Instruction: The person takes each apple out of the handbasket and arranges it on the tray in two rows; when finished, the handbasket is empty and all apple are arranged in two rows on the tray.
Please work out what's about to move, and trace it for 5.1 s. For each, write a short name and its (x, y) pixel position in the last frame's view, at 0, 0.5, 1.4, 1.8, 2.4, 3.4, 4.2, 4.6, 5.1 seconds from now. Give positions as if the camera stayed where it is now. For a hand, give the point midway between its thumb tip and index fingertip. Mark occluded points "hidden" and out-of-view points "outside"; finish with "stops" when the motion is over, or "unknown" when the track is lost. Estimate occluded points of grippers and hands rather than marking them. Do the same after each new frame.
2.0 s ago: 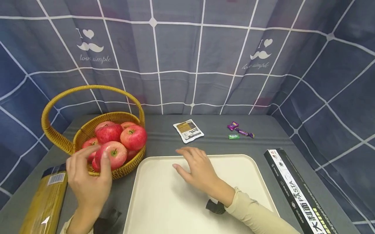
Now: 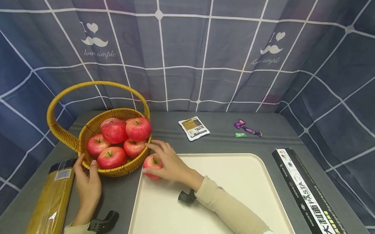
red apple: (138, 129) (134, 128) (192, 160) (192, 166) stops
red apple: (115, 131) (115, 131) (115, 131) (115, 131) (115, 131) (114, 136) (232, 166) (226, 166) (225, 168)
right hand: (140, 158) (129, 124) (186, 160) (187, 168) (133, 141) (105, 128) (229, 165) (223, 166) (171, 148)

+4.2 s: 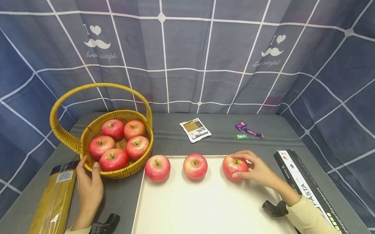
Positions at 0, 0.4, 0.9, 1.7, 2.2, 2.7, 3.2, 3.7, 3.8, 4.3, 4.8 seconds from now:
red apple: (138, 148) (138, 148) (138, 148) (132, 147) (132, 147) (132, 144) (195, 145) (266, 164) (265, 168) (263, 172) (263, 172)
right hand: (232, 167) (225, 167) (175, 149) (125, 146) (126, 145) (124, 141) (186, 147) (259, 162) (259, 165) (255, 164) (161, 151)

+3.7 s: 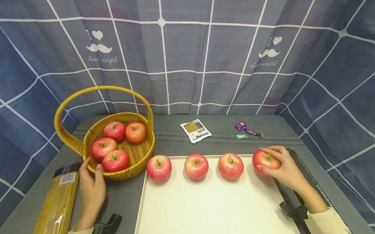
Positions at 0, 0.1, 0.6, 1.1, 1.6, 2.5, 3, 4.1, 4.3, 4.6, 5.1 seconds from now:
red apple: (266, 162) (265, 167) (262, 170) stops
red apple: (116, 161) (116, 161) (116, 161) (116, 161) (112, 162) (140, 191) (158, 221) (158, 218) stops
red apple: (136, 133) (136, 133) (136, 133) (136, 133) (136, 133) (136, 133) (136, 133) (134, 134) (133, 133) (130, 141) (124, 134)
right hand: (259, 160) (259, 164) (255, 163) (163, 151) (104, 158) (129, 195) (151, 224) (127, 119) (126, 125) (122, 137) (119, 132)

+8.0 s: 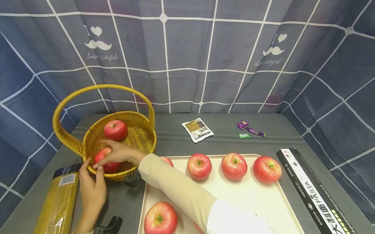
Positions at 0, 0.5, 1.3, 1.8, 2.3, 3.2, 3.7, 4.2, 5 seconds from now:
red apple: (108, 160) (111, 146) (249, 200) (253, 213) (258, 211) stops
red apple: (115, 131) (115, 131) (115, 131) (115, 131) (115, 131) (115, 131) (114, 131) (115, 165) (220, 161)
right hand: (93, 152) (95, 142) (236, 204) (241, 213) (207, 166) (116, 115) (110, 125) (100, 165) (213, 164)

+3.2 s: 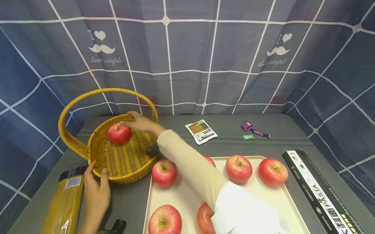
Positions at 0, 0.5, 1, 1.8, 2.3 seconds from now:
red apple: (120, 133) (118, 133) (119, 167) (225, 163) (300, 212)
right hand: (119, 118) (114, 127) (104, 167) (217, 166) (296, 210)

